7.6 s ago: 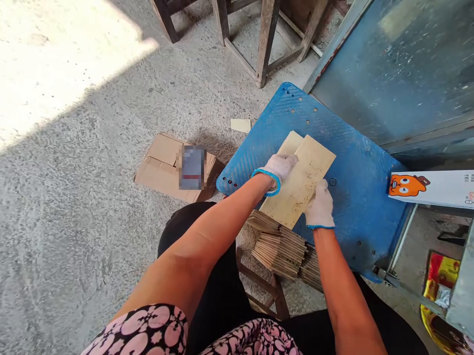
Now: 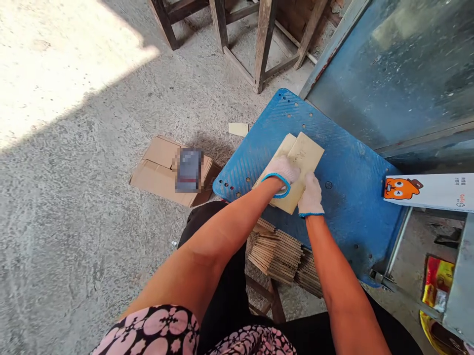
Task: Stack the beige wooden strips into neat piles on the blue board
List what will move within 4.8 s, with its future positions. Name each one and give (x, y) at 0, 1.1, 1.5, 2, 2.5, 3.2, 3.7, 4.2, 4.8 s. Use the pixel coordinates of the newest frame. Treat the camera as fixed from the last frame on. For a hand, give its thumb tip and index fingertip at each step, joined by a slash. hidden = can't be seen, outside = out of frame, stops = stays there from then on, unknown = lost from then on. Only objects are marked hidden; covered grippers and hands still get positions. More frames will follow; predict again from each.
beige wooden strip: (298, 173) (287, 164) (283, 164) (283, 164) (283, 164) (283, 164) (283, 164) (283, 164) hidden
beige wooden strip: hidden hidden hidden hidden hidden (247, 242) (262, 231) (301, 172) (302, 168)
left hand: (297, 170)/(287, 164) (282, 167)/(275, 158) (285, 164)/(279, 151) (300, 178)/(297, 162) (298, 177)/(296, 164) (298, 182)/(296, 172) (293, 173)/(290, 172) (299, 158)/(296, 170) (305, 160)/(292, 161)
right hand: (309, 171)/(302, 171) (288, 165)/(300, 167) (304, 171)/(304, 172) (271, 232)/(270, 227) (261, 239)/(264, 224) (251, 251)/(251, 250) (283, 223)/(280, 222) (349, 142)/(334, 149) (315, 164)/(310, 160)

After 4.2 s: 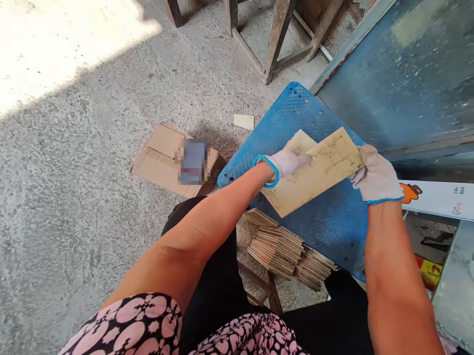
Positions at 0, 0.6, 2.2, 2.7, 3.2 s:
beige wooden strip: (313, 173) (312, 169) (298, 165) stops
left hand: (311, 159)/(306, 171) (315, 161)/(300, 160) (304, 165)/(297, 147) (309, 172)/(306, 154) (309, 173)/(304, 158)
right hand: (362, 147)/(345, 152) (325, 165)/(319, 160) unknown

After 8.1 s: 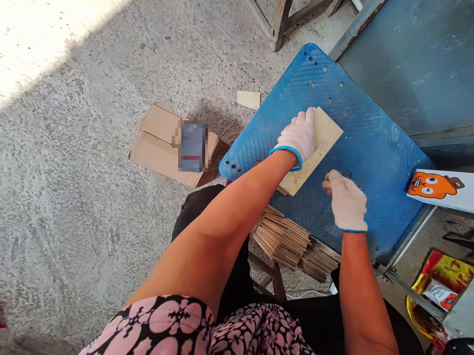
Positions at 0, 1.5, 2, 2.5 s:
beige wooden strip: hidden (309, 197) (315, 160) (314, 154)
left hand: (311, 148)/(312, 111) (332, 160)/(315, 170) (316, 146)/(312, 153) (322, 135)/(314, 142)
right hand: (333, 173)/(327, 177) (353, 191)/(351, 185) unknown

